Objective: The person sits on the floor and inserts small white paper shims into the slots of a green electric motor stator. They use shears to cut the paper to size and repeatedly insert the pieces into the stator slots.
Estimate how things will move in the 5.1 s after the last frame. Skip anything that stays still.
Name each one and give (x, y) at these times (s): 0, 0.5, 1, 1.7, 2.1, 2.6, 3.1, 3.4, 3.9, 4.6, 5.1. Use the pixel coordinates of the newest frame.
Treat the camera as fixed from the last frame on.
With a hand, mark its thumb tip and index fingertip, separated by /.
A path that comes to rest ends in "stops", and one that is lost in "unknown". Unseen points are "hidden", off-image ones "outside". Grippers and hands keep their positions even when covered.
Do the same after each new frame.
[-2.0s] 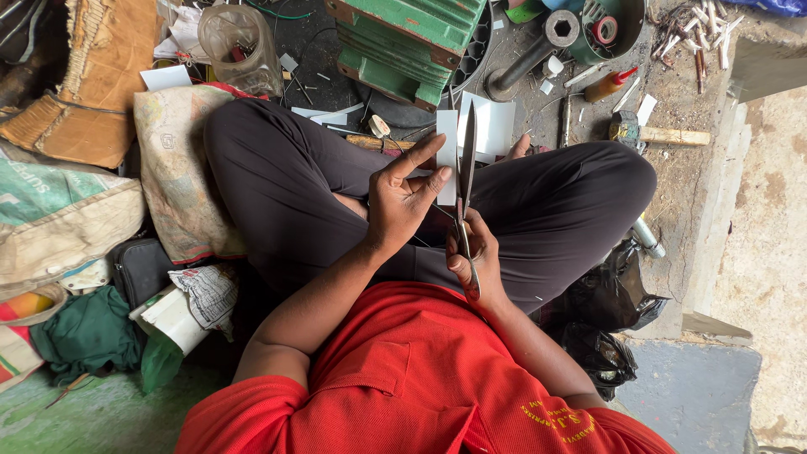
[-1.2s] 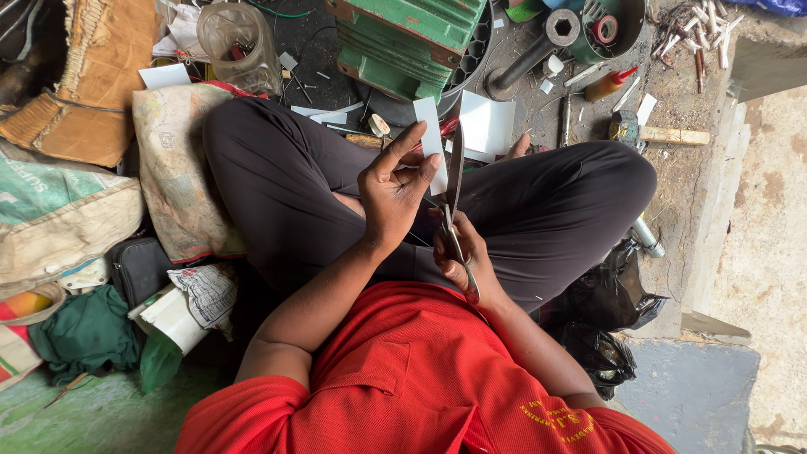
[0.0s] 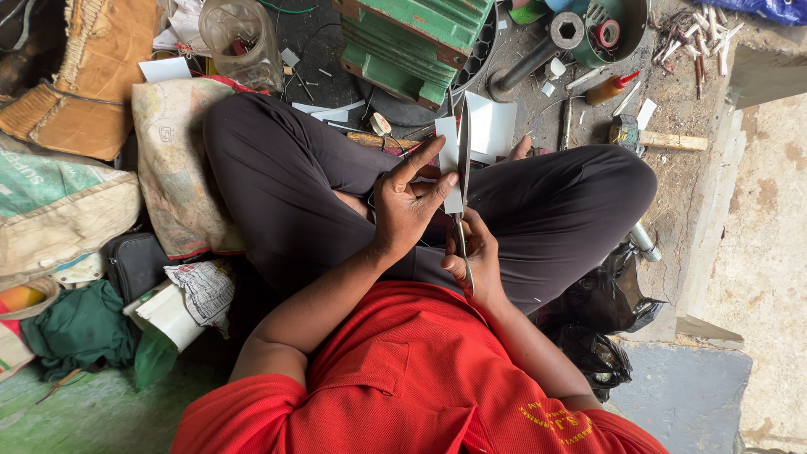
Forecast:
large metal shears: (460, 212) (466, 207) (471, 197) (478, 195) (480, 196) (483, 196) (471, 204) (470, 208) stops
white paper strip: (449, 164) (455, 173) (459, 182) (465, 187) (470, 192) (467, 187) (435, 141) (429, 142) (435, 149) (439, 152) (440, 155)
left hand: (453, 178)/(442, 138) (459, 186)/(450, 145) (463, 194)/(455, 149) (471, 202)/(461, 154) (474, 209)/(466, 160) (471, 202)/(462, 152) (446, 177)/(414, 112) (444, 184)/(408, 118) (449, 190)/(415, 124) (450, 191)/(416, 127) (451, 196)/(421, 133)
right hand: (444, 266)/(445, 208) (455, 266)/(448, 205) (463, 265)/(448, 210) (462, 261)/(453, 211) (463, 261)/(455, 212) (471, 259)/(459, 207) (460, 279)/(471, 209) (452, 283)/(476, 206) stops

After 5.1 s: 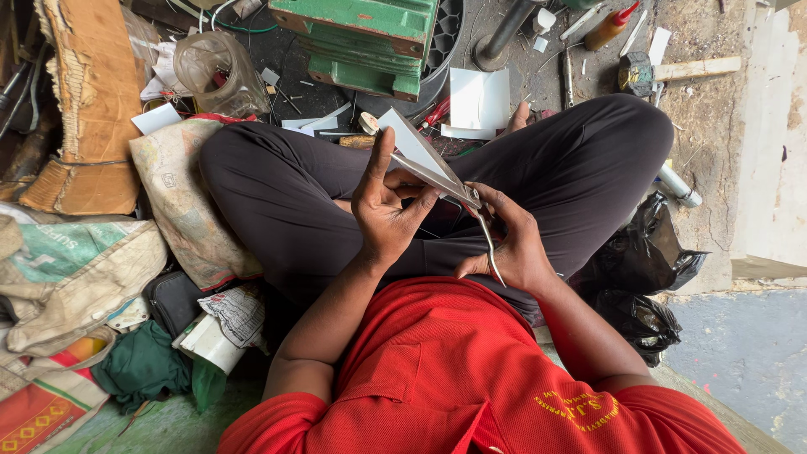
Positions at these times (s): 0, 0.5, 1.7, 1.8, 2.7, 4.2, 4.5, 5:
large metal shears: (467, 195) (466, 194) (466, 195) (464, 195) (464, 193) (464, 192) (467, 191) (497, 170)
white paper strip: (415, 149) (414, 152) (406, 155) (409, 158) (420, 169) (459, 210) (458, 206) (414, 171)
left hand: (438, 187)/(387, 131) (443, 193)/(394, 136) (424, 178)/(364, 122) (428, 178)/(369, 123) (439, 190)/(383, 132) (433, 192)/(392, 144) (434, 189)/(396, 148) (382, 151)/(354, 135)
right hand: (456, 278)/(472, 186) (457, 278)/(471, 189) (451, 271)/(475, 179) (451, 271)/(475, 176) (449, 269)/(475, 174) (450, 269)/(476, 173) (454, 268)/(476, 176) (478, 223)/(490, 173)

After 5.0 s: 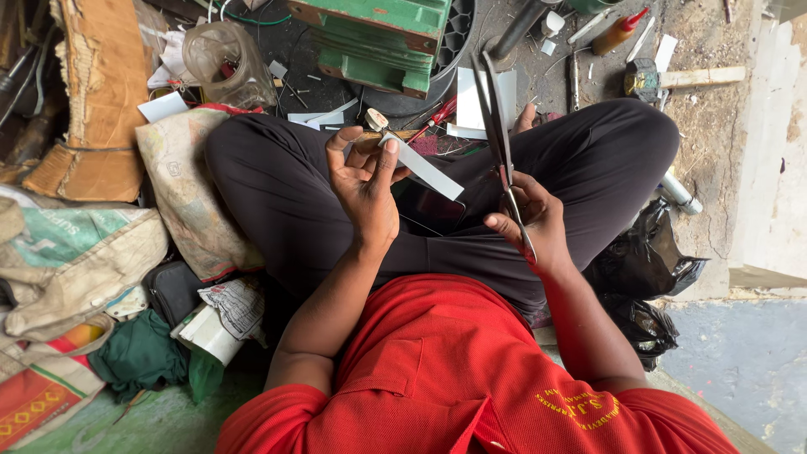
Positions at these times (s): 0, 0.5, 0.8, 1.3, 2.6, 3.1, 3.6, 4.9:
large metal shears: (506, 170) (616, 155) (687, 178) hidden hidden hidden hidden hidden
white paper strip: (424, 168) (418, 143) (418, 147) (428, 142) (465, 133) (453, 72) (444, 1) (433, 4)
left hand: (393, 146)/(366, 130) (388, 141)/(376, 118) (387, 138)/(383, 127) (406, 141)/(404, 135) (460, 144)/(455, 128) (445, 79)/(441, 72) outside outside
right hand: (486, 222)/(498, 173) (577, 182)/(622, 151) (658, 203)/(692, 181) (612, 200)/(618, 204) (469, 154)/(473, 123) (462, 99)/(454, 69) (448, 10)/outside (444, 17)/(438, 2)

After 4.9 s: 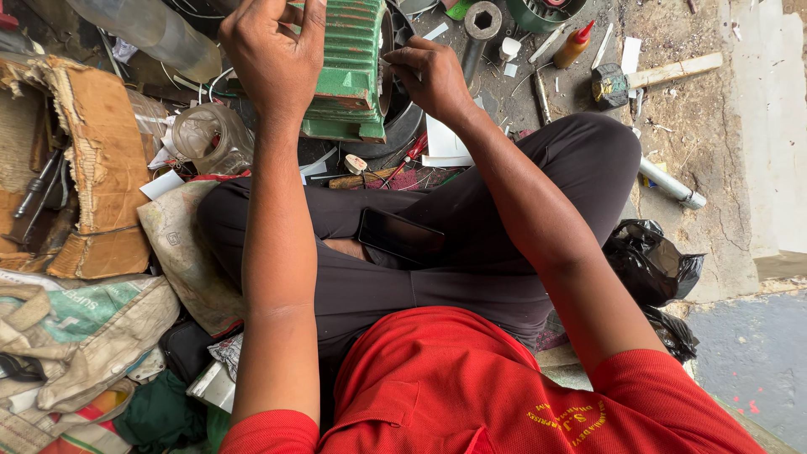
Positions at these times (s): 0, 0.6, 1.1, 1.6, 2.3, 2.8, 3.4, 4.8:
white paper strip: (382, 59) hidden hidden hidden (386, 61) hidden hidden (424, 9)
left hand: outside/(307, 2) outside/(307, 12) outside/(309, 14) outside/(305, 23) outside/(303, 18) outside/(303, 17) outside/(305, 24) (413, 49)/(399, 1)
right hand: (395, 68)/(387, 56) (389, 68)/(387, 58) (391, 72)/(385, 61) (395, 71)/(393, 67) (398, 71)/(397, 66) (394, 73)/(392, 67) (391, 70)/(390, 64) (455, 72)/(456, 69)

